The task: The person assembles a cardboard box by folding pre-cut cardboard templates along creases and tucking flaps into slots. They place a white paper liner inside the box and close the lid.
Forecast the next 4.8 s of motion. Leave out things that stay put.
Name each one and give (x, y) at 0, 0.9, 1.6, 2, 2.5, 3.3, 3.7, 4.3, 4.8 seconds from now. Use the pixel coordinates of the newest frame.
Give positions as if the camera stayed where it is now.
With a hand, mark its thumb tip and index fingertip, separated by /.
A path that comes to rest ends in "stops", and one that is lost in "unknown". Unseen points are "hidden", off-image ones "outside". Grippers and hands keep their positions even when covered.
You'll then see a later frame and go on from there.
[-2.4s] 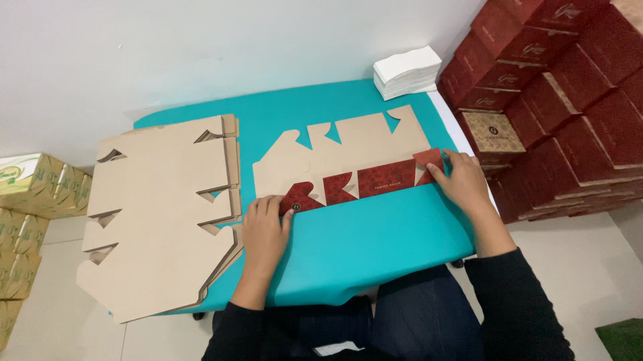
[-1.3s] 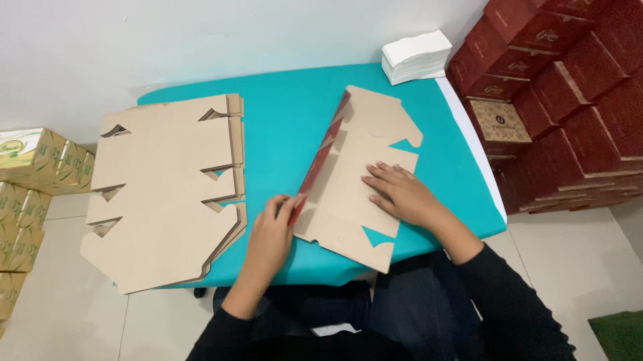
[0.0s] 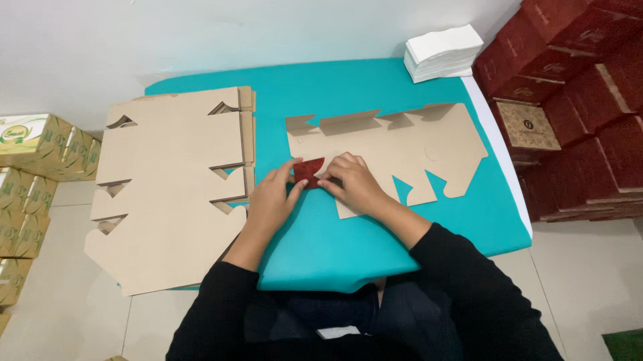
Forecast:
red and tan folding cardboard box: (377, 155) (377, 155) (373, 157) (371, 157) (363, 154) (361, 148) stops
left hand: (306, 184)/(300, 161) (302, 188)/(298, 178) (320, 191)/(324, 178) (318, 184)/(312, 180) (312, 181)/(306, 179) (324, 176)/(317, 153) (328, 180)/(320, 167) (327, 181)/(321, 166) (346, 182)/(349, 173)
right hand: (322, 184)/(326, 182) (327, 192)/(321, 185) (387, 164)/(376, 156) (395, 174)/(379, 164) (386, 189)/(373, 178) (373, 172)/(385, 176) (349, 189)/(340, 185) (373, 180)/(370, 179) (439, 173)/(422, 158)

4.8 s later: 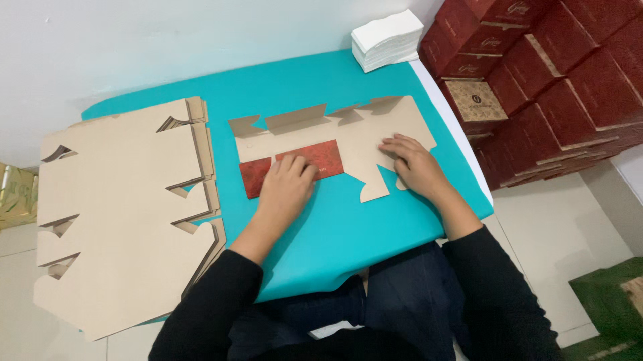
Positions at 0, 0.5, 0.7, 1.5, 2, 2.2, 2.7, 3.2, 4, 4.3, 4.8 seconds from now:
left hand: (311, 182)/(312, 172) (333, 173)/(329, 162) (332, 175)/(333, 163) (352, 194)/(349, 170) (351, 195)/(349, 169) (351, 193)/(349, 169) (357, 184)/(358, 161) (360, 165)/(357, 159) (382, 184)/(378, 161) stops
right hand: (400, 160)/(381, 147) (388, 178)/(375, 164) (382, 171)/(375, 165) (369, 160)/(367, 156) (371, 162)/(375, 164) (381, 159)/(381, 163) (425, 167)/(415, 145) (423, 170)/(412, 154) (403, 152)/(408, 139) (386, 170)/(380, 161) (428, 157)/(425, 152)

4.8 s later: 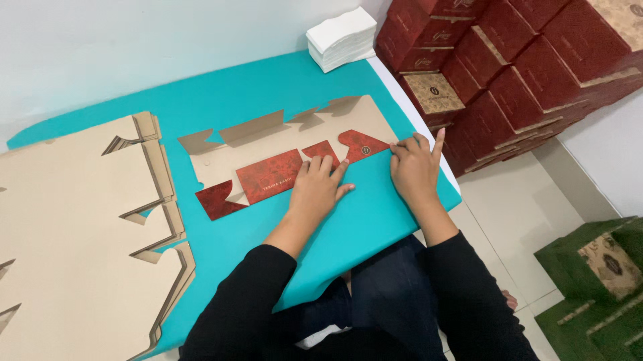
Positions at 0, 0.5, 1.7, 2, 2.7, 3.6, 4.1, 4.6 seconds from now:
red and tan folding cardboard box: (281, 148) (272, 143) (258, 153) (263, 151) (263, 149) (260, 151) (249, 152) (264, 147)
left hand: (353, 187)/(345, 163) (346, 190)/(336, 161) (293, 260)/(278, 234) (292, 257)/(279, 240) (281, 242)/(284, 239) (291, 249)/(290, 240) (318, 233)/(324, 212) (255, 163)/(248, 157)
right hand: (395, 153)/(391, 148) (378, 175)/(378, 156) (330, 236)/(319, 223) (334, 235)/(325, 219) (316, 231)/(306, 231) (320, 243)/(309, 220) (363, 180)/(358, 181) (353, 132)/(341, 116)

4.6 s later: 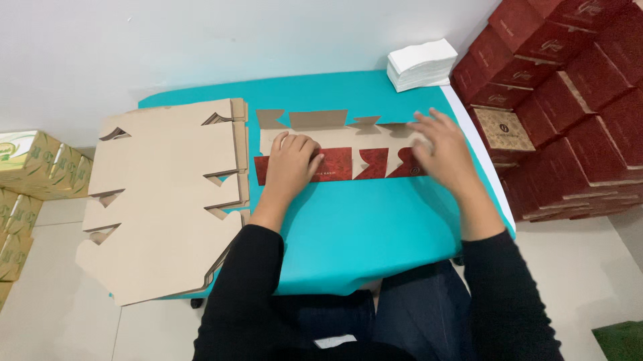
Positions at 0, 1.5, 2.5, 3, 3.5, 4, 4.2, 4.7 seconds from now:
left hand: (321, 156)/(316, 149) (326, 163)/(320, 157) (330, 155)/(327, 153) (335, 157)/(331, 155) (333, 160)/(330, 154) (331, 159)/(327, 159) (331, 158)/(327, 158) (282, 190)/(267, 165)
right hand: (416, 145)/(408, 129) (384, 153)/(385, 147) (347, 152)/(341, 151) (350, 151)/(347, 151) (350, 157)/(346, 158) (345, 158)/(340, 161) (339, 160)/(336, 162) (343, 160)/(336, 157)

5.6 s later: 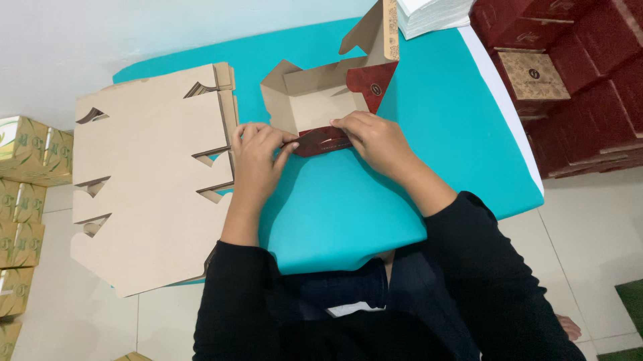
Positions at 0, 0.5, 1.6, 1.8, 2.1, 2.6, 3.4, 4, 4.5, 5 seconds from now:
red and tan folding cardboard box: (330, 100) (329, 100) (329, 101) (329, 100) (331, 96) (331, 96) (327, 94) (322, 91) (332, 88) (335, 89)
left hand: (298, 142)/(292, 143) (299, 140)/(294, 142) (318, 134)/(315, 133) (319, 134)/(315, 134) (275, 111)/(268, 91) (282, 101)/(281, 91) (285, 111)/(296, 92) (256, 108)/(262, 107) (299, 108)/(297, 105) (317, 130)/(307, 113)
right hand: (347, 129)/(338, 129) (348, 131)/(337, 131) (348, 132)/(334, 124) (337, 135)/(329, 128) (352, 124)/(346, 125) (365, 111)/(358, 101) (330, 153)/(330, 116) (349, 132)/(343, 118) (351, 128)/(343, 118) (356, 127)/(349, 110)

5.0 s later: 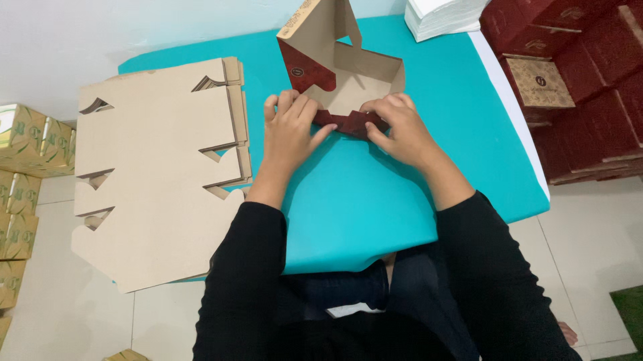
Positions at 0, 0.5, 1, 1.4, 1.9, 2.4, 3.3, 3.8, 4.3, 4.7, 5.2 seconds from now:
red and tan folding cardboard box: (347, 88) (349, 91) (345, 92) (344, 91) (345, 91) (340, 88) (341, 87) (343, 86) (345, 84) (351, 87) (361, 97)
left hand: (327, 129)/(318, 112) (330, 130)/(317, 124) (328, 128)/(319, 116) (329, 132)/(324, 118) (323, 124)/(326, 116) (326, 118)/(324, 103) (334, 108)/(337, 110) (342, 112)/(343, 115) (343, 117)/(344, 116) (323, 116)/(326, 113) (321, 124)/(326, 123)
right hand: (365, 128)/(359, 110) (363, 126)/(358, 117) (366, 120)/(364, 109) (359, 123)/(356, 113) (360, 123)/(355, 117) (361, 126)/(344, 114) (360, 122)/(355, 117) (358, 122)/(353, 116) (353, 124)/(353, 120) (378, 99)/(377, 89) (449, 13)/outside

